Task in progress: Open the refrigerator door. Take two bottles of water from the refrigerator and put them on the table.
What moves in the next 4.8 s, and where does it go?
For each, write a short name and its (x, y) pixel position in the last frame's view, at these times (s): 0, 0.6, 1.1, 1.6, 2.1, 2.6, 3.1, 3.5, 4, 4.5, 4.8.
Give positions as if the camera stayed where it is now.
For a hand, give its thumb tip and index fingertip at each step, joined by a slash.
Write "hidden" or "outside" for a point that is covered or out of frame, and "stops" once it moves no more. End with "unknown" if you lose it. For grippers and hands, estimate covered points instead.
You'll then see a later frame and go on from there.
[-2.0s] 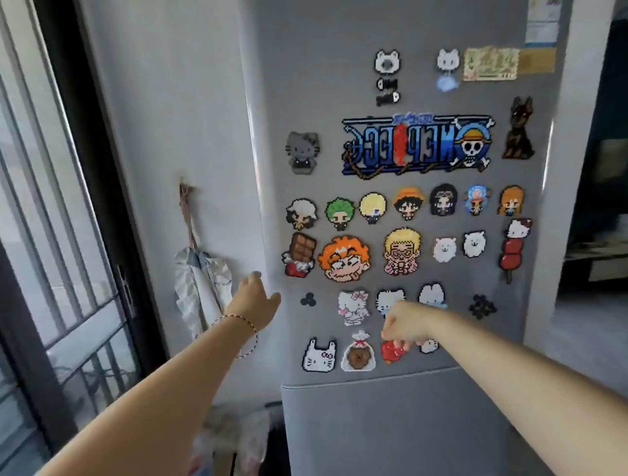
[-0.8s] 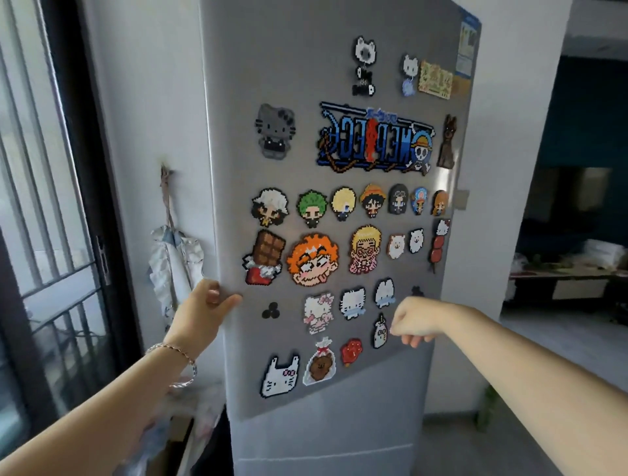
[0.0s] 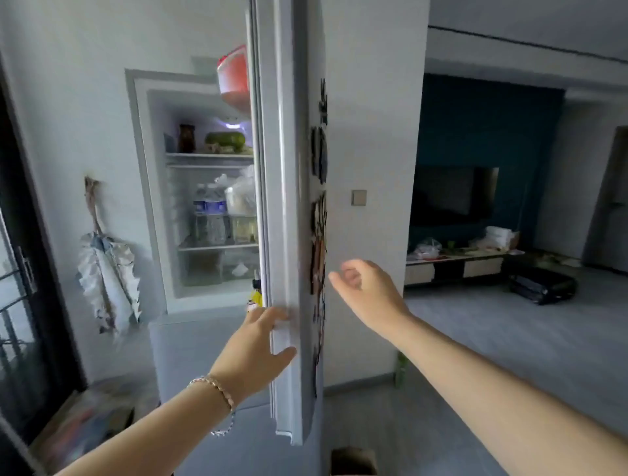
grey refrigerator door with magnets: (292, 206) (398, 194) (414, 191) (387, 196) (387, 196) (387, 196) (387, 196) (387, 196) hidden hidden hidden
blue-label water bottle: (201, 214) (201, 214) (201, 214) (201, 214) (201, 214) (201, 214) (214, 215) (212, 209) (171, 258) outside hidden
blue-label water bottle: hidden (262, 214) (262, 214) (262, 214) (262, 214) (262, 214) (263, 217) (260, 214) (209, 247) (118, 386) outside
left hand: (294, 342)/(292, 311) (376, 334)/(369, 337) (395, 307)/(387, 310) (307, 311)/(305, 309) (194, 239)/(189, 241) (208, 195)/(200, 193) (220, 187)/(211, 185) (219, 181)/(211, 181) (181, 222)/(171, 220) (44, 426)/outside unknown
right hand: (329, 271)/(337, 263) (442, 267)/(470, 262) (483, 253)/(500, 247) (357, 297)/(351, 298) (258, 238)/(262, 244) (260, 201)/(266, 205) (251, 189)/(260, 190) (244, 188)/(254, 187) (186, 220)/(200, 220) (58, 378)/(67, 356) unknown

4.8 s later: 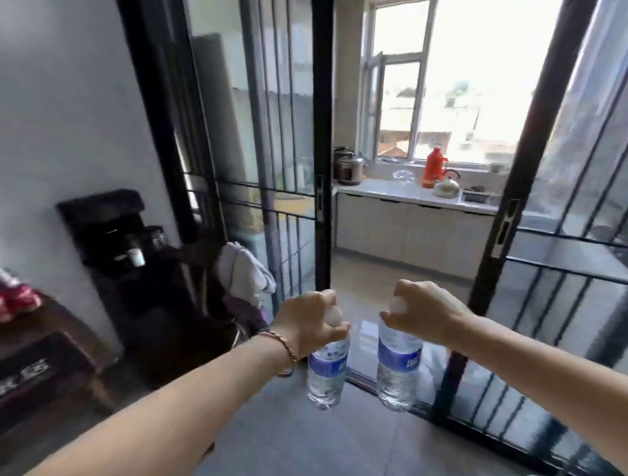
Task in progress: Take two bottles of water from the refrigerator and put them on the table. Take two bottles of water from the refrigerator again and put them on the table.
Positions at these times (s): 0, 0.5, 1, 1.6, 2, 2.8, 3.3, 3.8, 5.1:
blue-label water bottle: (328, 363) (13, 384) outside outside outside outside outside outside outside
blue-label water bottle: (399, 357) (117, 336) outside outside outside (10, 305) (11, 302) (11, 296) (11, 296)
left hand: (352, 322)/(331, 314) (0, 320)/outside outside outside outside outside outside outside outside
right hand: (377, 310)/(391, 297) (71, 303)/(95, 296) outside outside outside outside outside outside/(5, 294) unknown

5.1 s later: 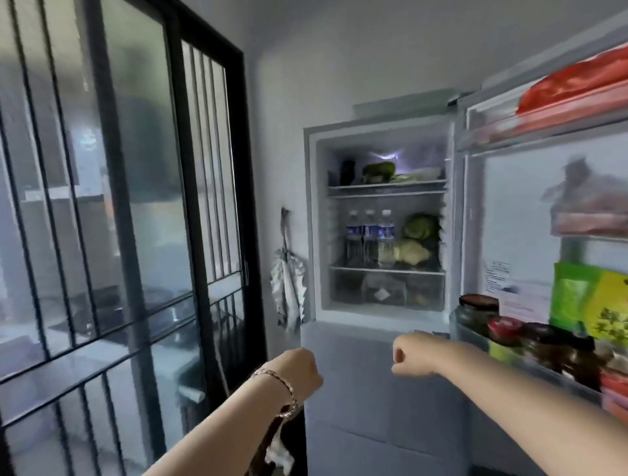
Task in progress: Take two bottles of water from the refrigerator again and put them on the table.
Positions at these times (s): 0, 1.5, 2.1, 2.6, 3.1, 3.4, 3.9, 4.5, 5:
blue-label water bottle: (353, 238) (355, 236) (355, 233) (316, 275) outside hidden hidden hidden hidden
blue-label water bottle: (387, 238) (381, 231) (379, 226) (344, 270) (231, 434) hidden hidden hidden hidden
left hand: (315, 372)/(311, 377) (361, 210)/(356, 214) (366, 207)/(359, 208) (311, 250)/(303, 257) outside unknown
right hand: (394, 366)/(408, 374) (378, 212)/(388, 211) (373, 211)/(380, 211) (321, 260)/(327, 259) (162, 435)/(152, 421) unknown

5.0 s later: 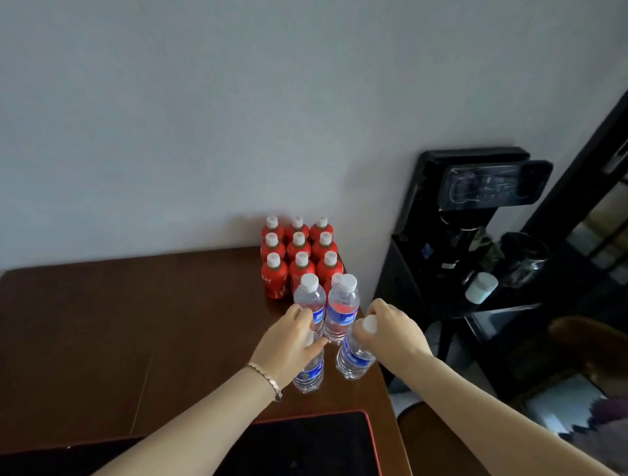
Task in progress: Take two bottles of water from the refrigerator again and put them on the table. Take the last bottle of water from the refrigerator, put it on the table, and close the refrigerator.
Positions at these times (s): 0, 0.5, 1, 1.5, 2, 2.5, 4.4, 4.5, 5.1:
blue-label water bottle: (309, 366) (309, 342) (313, 331) (313, 337) (310, 329) hidden hidden hidden hidden
blue-label water bottle: (357, 352) (342, 327) (341, 325) (348, 335) (352, 347) hidden hidden hidden hidden
left hand: (328, 331)/(314, 324) (327, 330)/(302, 314) (330, 330)/(307, 310) (319, 347)/(290, 315) (347, 367)/(340, 377) outside unknown
right hand: (355, 317)/(368, 316) (329, 324)/(345, 303) (329, 334)/(344, 309) (334, 345)/(350, 312) (401, 366)/(417, 372) outside unknown

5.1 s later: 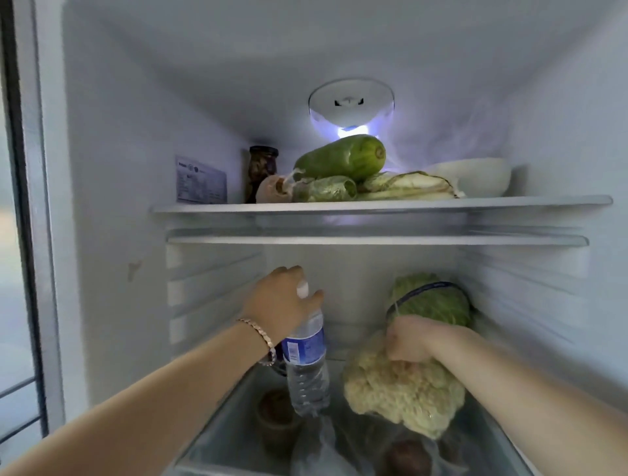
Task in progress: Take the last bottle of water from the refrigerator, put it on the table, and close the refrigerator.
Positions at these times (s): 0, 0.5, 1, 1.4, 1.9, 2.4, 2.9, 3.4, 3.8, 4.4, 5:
grey refrigerator door with magnets: outside outside outside outside outside hidden hidden hidden hidden hidden (97, 437)
blue-label water bottle: (305, 353) (219, 424) hidden hidden hidden hidden hidden hidden hidden hidden hidden
left hand: (322, 282)/(299, 284) (229, 293)/(197, 306) unknown
right hand: (387, 354)/(399, 366) (379, 409)/(395, 427) unknown

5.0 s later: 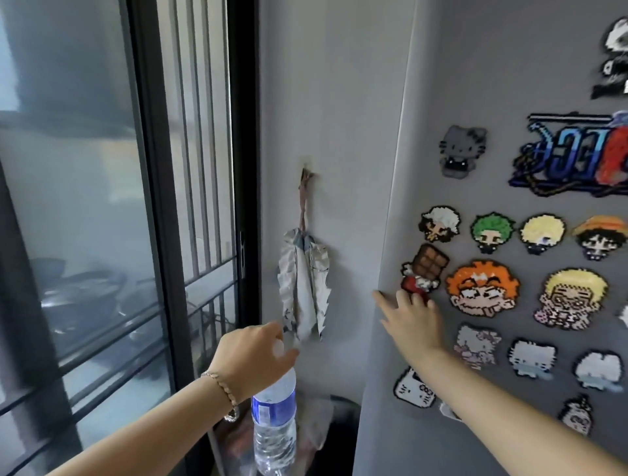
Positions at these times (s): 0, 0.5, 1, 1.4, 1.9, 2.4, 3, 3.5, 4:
grey refrigerator door with magnets: (520, 216) (534, 209) (492, 249) hidden hidden hidden hidden hidden hidden
blue-label water bottle: (274, 412) (240, 411) outside hidden hidden hidden hidden hidden hidden
left hand: (300, 340)/(278, 342) (277, 341)/(257, 342) (232, 392)/(201, 399) unknown
right hand: (391, 359)/(386, 320) (384, 332)/(382, 302) (305, 430)/(313, 417) outside unknown

